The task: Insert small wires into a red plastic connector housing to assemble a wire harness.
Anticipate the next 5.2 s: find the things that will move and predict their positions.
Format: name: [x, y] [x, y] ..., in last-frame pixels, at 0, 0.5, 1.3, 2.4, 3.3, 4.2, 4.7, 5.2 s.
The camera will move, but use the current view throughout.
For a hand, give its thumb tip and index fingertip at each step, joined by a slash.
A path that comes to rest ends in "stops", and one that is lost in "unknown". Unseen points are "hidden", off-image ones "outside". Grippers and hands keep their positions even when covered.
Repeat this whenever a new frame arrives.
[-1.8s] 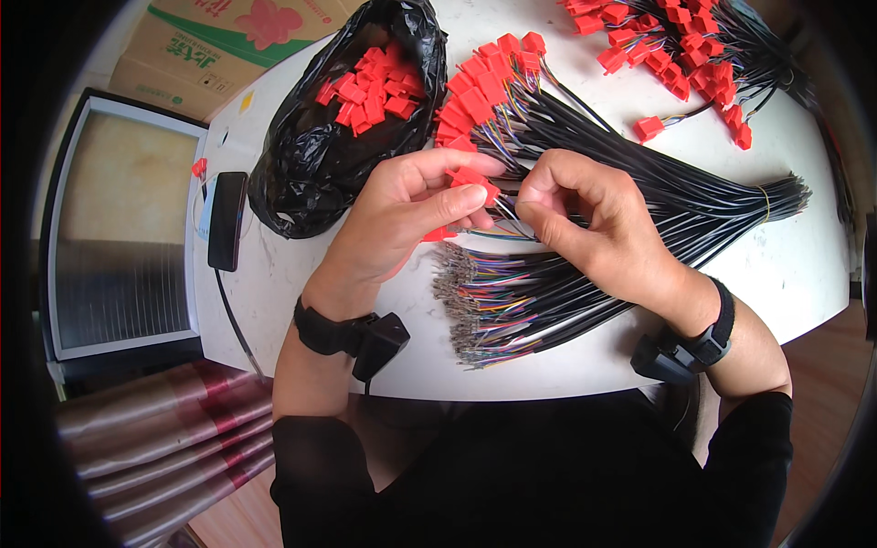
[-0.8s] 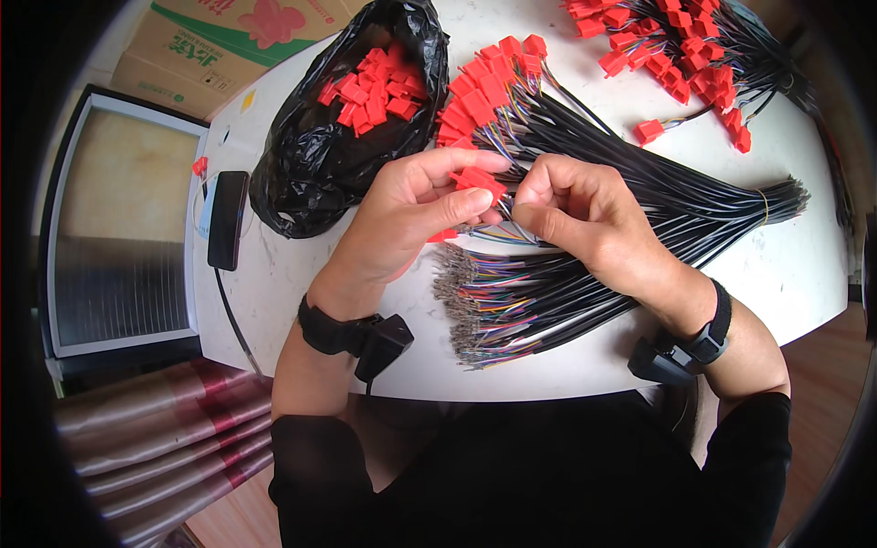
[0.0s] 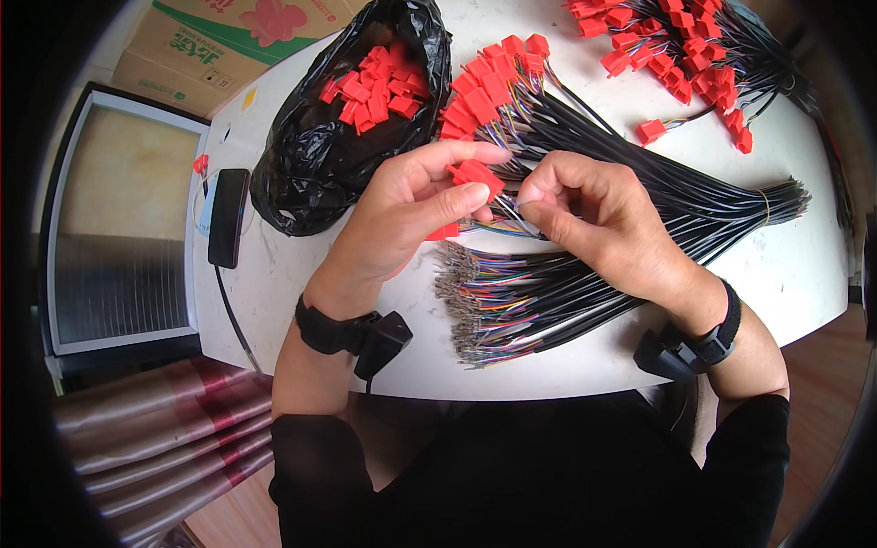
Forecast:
red plastic connector housing: [478, 179] [480, 178] [491, 182] [514, 143] [490, 175] [493, 174] [482, 182] [475, 179]
left hand: [484, 189]/[502, 154] [487, 195]/[500, 151] [501, 200]/[510, 156] [480, 200]/[491, 183] [496, 195]/[494, 147] [495, 197]/[500, 143] [493, 197]/[493, 158] [492, 193]/[493, 157]
right hand: [531, 213]/[537, 213] [531, 210]/[533, 211] [528, 204]/[532, 207] [543, 175]/[538, 177] [520, 200]/[517, 190] [528, 194]/[526, 188] [532, 192]/[525, 191] [537, 196]/[536, 183]

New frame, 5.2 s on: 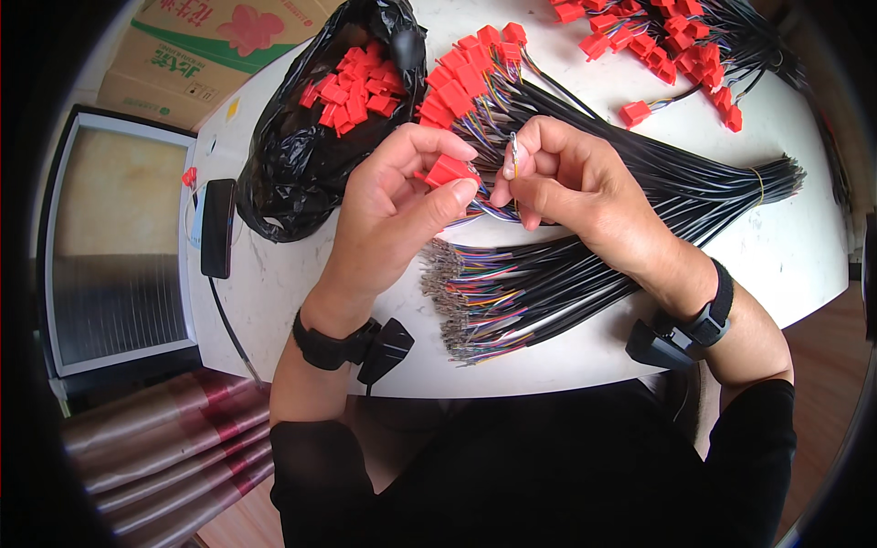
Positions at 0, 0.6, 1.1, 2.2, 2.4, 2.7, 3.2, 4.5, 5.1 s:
red plastic connector housing: [451, 174] [447, 177] [446, 178] [442, 169] [437, 172] [437, 177] [433, 184] [438, 184] [431, 189]
left hand: [469, 187]/[468, 150] [473, 191]/[468, 154] [473, 190]/[469, 156] [469, 176]/[463, 145] [467, 179]/[462, 151] [465, 178]/[468, 146] [469, 185]/[468, 181] [473, 196]/[490, 176] [467, 195]/[472, 179]
right hand: [516, 186]/[515, 174] [506, 196]/[504, 187] [495, 206]/[494, 202] [504, 188]/[507, 189] [509, 183]/[513, 185] [510, 185]/[512, 183] [509, 189]/[518, 184] [501, 199]/[499, 204] [508, 186]/[507, 185]

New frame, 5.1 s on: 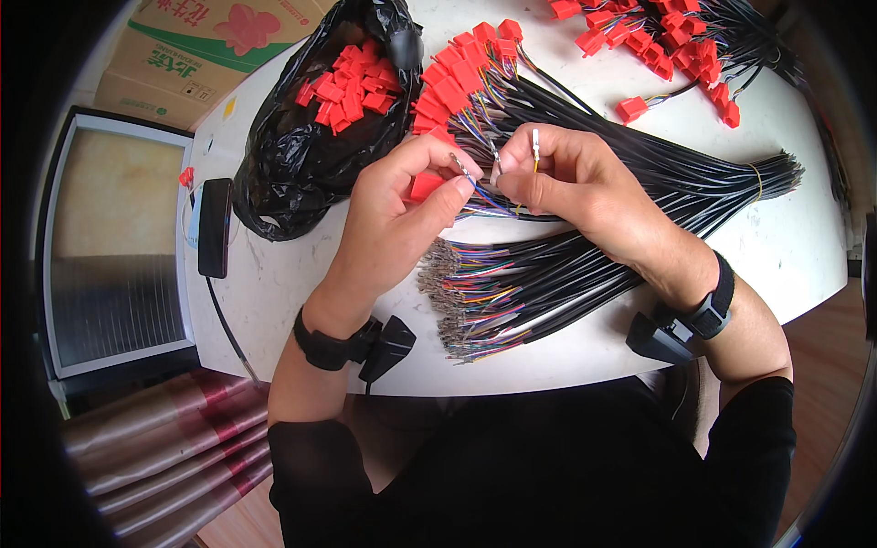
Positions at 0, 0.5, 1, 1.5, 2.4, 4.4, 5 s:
red plastic connector housing: [426, 186] [423, 191] [425, 194] [415, 202] [448, 219] [445, 174] [446, 167]
left hand: [463, 192]/[467, 176] [466, 186]/[470, 171] [469, 185]/[470, 148] [471, 182]/[473, 159] [468, 171]/[476, 162] [457, 192]/[461, 139] [451, 185]/[462, 138]
right hand: [504, 182]/[503, 181] [501, 182]/[492, 185] [496, 183]/[496, 194] [501, 178]/[499, 183] [498, 204]/[497, 201] [519, 168]/[528, 172] [526, 163]/[541, 173]

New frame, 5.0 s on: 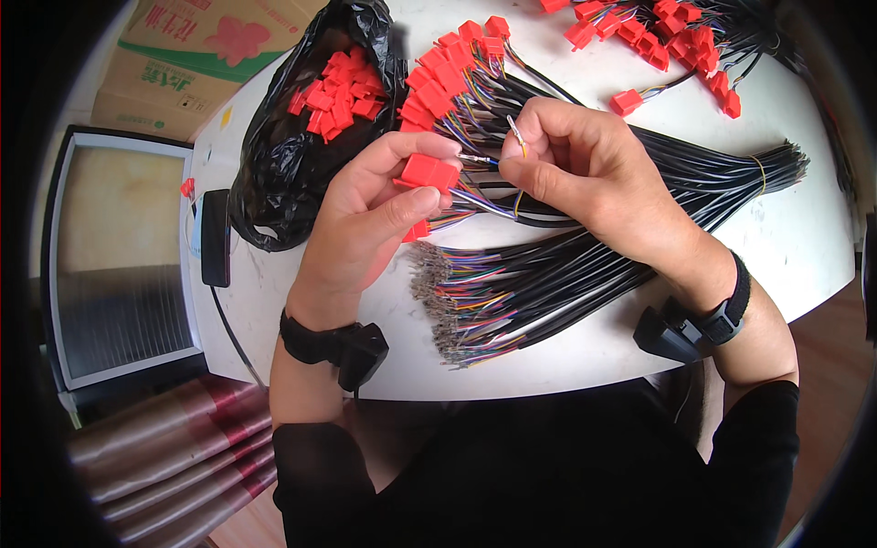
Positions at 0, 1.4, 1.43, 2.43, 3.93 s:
red plastic connector housing: [430, 174] [455, 180] [455, 180] [449, 185] [437, 177]
black cable with coloured wire ends: [510, 215] [504, 229] [505, 230] [505, 236] [502, 211]
left hand: [435, 193]/[446, 143] [445, 168]/[470, 171] [445, 168]/[471, 172] [455, 182]/[474, 173] [419, 157]/[457, 167]
right hand: [511, 166]/[527, 175] [501, 193]/[502, 196] [501, 194]/[502, 197] [492, 202]/[494, 208] [500, 149]/[490, 160]

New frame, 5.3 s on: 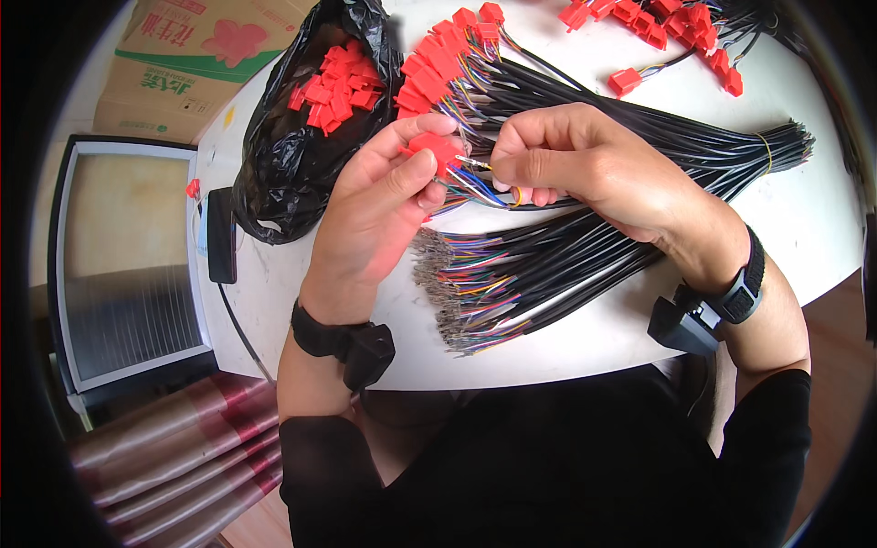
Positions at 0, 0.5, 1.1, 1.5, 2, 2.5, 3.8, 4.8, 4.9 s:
red plastic connector housing: [436, 151] [431, 152] [417, 143] [422, 155] [422, 149] [429, 147] [429, 149] [441, 148] [442, 149]
left hand: [425, 156]/[446, 123] [432, 158]/[442, 119] [426, 159]/[417, 107] [444, 165]/[422, 109] [441, 169]/[422, 118] [431, 160]/[436, 126] [422, 169]/[435, 114] [441, 162]/[448, 128] [441, 160]/[448, 131]
right hand: [499, 171]/[504, 190] [501, 176]/[502, 195] [495, 139]/[493, 163] [503, 128]/[491, 149] [495, 140]/[490, 162] [502, 172]/[514, 193] [498, 173]/[505, 198] [491, 167]/[492, 183] [492, 171]/[496, 180]

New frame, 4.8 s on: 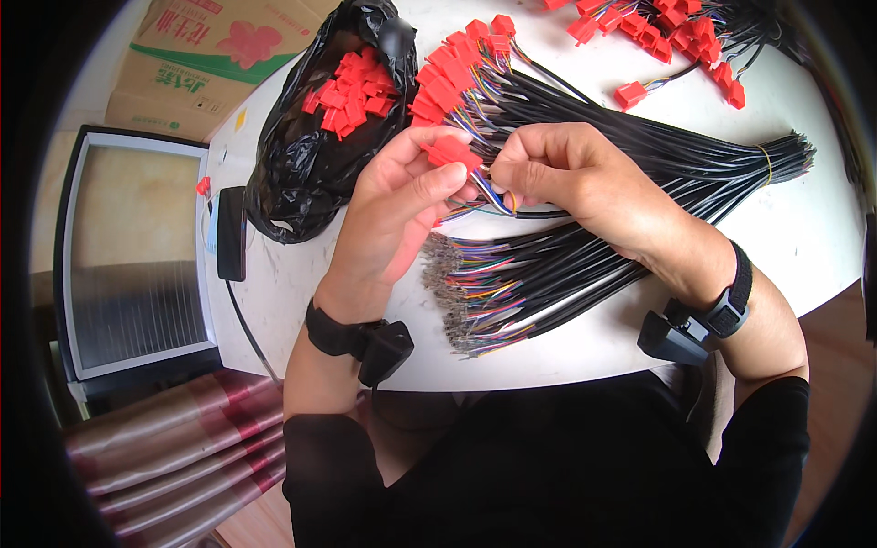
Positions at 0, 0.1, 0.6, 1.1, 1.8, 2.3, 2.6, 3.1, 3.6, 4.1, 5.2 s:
red plastic connector housing: [454, 155] [455, 156] [457, 162] [465, 174] [462, 171] [467, 174] [467, 172] [467, 177] [460, 171] [459, 156] [458, 173]
black cable with coloured wire ends: [504, 210] [505, 210] [512, 213] [517, 220] [517, 218] [523, 218] [523, 219] [522, 223] [503, 211] [524, 205] [506, 213]
left hand: [453, 169]/[461, 136] [454, 167]/[461, 139] [447, 154]/[460, 149] [452, 161]/[467, 161] [444, 150]/[463, 160] [449, 151]/[466, 164] [450, 154]/[467, 162] [452, 156]/[465, 164] [441, 148]/[458, 158] [440, 152]/[461, 148] [455, 184]/[455, 145]
right hand: [501, 175]/[502, 190] [502, 179]/[505, 187] [512, 176]/[515, 182] [499, 177]/[508, 190] [504, 178]/[504, 194] [501, 180]/[511, 195] [503, 177]/[508, 195] [502, 183]/[503, 201] [497, 184]/[502, 187] [501, 167]/[507, 172] [495, 193]/[487, 179]

